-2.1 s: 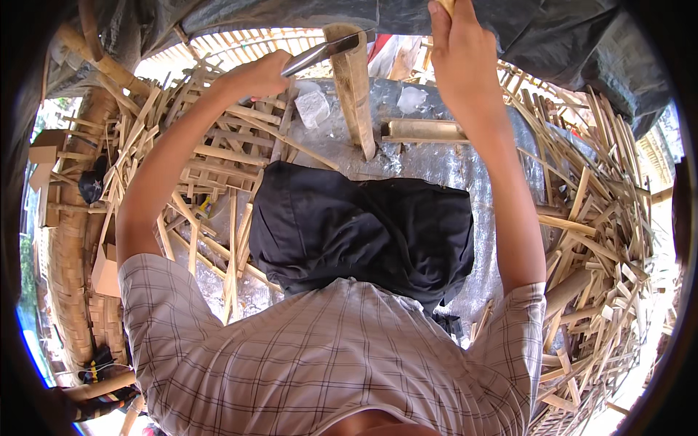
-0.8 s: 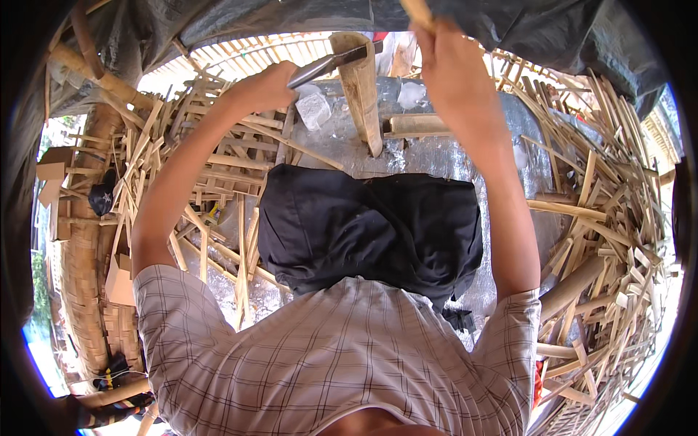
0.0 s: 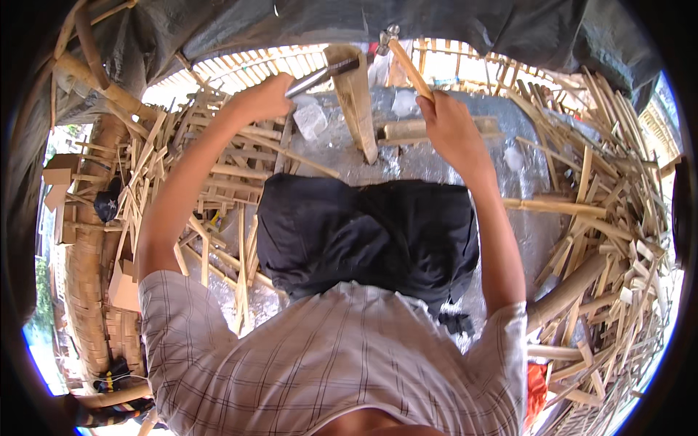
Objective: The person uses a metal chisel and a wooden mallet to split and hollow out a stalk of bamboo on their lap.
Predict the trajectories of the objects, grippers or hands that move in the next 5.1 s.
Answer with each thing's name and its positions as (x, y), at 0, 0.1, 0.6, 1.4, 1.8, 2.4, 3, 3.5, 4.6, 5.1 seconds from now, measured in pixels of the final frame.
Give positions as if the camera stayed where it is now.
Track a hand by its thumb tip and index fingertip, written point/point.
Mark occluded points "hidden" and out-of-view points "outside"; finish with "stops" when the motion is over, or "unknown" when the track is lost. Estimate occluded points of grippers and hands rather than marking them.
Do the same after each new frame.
metal-handled chisel knife: (320, 76) (322, 76) (316, 86) (363, 119) (341, 108) (341, 101) (338, 101) (334, 103) (355, 97) (324, 93)
wooden-handled hammer: (409, 68) (419, 26) (427, 138) (393, 88) (429, 33) (383, 79) (420, 4) (369, 77) (421, 34) (426, 191)
split bamboo stalk: (354, 102) (357, 102) (365, 104) (351, 99) (327, 94) (324, 89) (323, 88) (322, 88) (340, 85) (326, 94)
left hand: (292, 101)/(288, 91) (291, 104)/(287, 93) (303, 113)/(298, 106) (369, 130)/(380, 132) (353, 118)/(352, 127) (352, 111)/(345, 123) (352, 114)/(346, 123) (348, 112)/(343, 124) (366, 115)/(357, 127) (336, 104)/(332, 113)
right hand: (428, 94)/(438, 102) (435, 73)/(445, 83) (427, 168)/(433, 177) (423, 121)/(435, 126) (422, 94)/(435, 92) (407, 96)/(425, 103) (406, 72)/(423, 79) (392, 97)/(405, 92) (412, 88)/(425, 87) (414, 212)/(420, 218)

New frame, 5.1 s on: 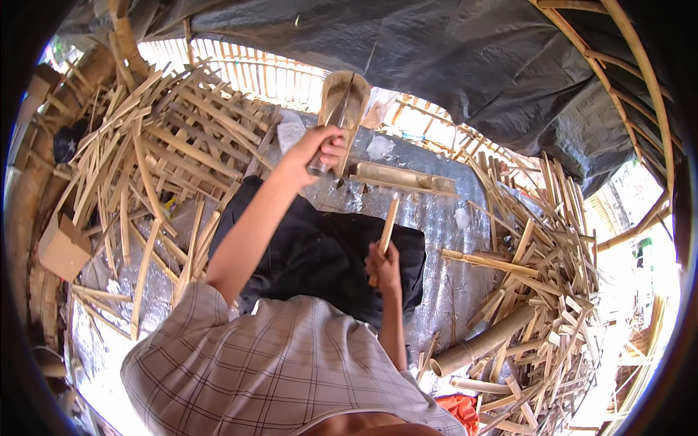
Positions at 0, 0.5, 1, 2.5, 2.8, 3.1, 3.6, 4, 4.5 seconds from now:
metal-handled chisel knife: (338, 118) (308, 102) (336, 85) (319, 77) (318, 76) (320, 79) (336, 81) (342, 83) (348, 88)
wooden-handled hammer: (387, 229) (377, 245) (364, 244) (426, 99) (402, 111) (397, 105) (403, 105) (461, 93) (457, 96)
split bamboo stalk: (339, 120) (339, 131) (353, 128) (344, 121) (341, 118) (344, 119) (353, 120) (358, 121) (364, 127)
left hand: (344, 131)/(337, 138) (294, 121)/(293, 117) (322, 96)/(314, 84) (296, 83)/(301, 73) (294, 82)/(298, 75) (299, 85)/(303, 76) (309, 83)/(315, 73) (316, 84)/(324, 75) (324, 89)/(331, 79)
right hand: (373, 245)/(377, 251) (367, 251)/(368, 252) (365, 251)/(362, 262) (396, 133)/(398, 139) (393, 137)/(397, 146) (386, 131)/(389, 139) (392, 125)/(396, 132) (424, 118)/(431, 127) (423, 125)/(427, 133)

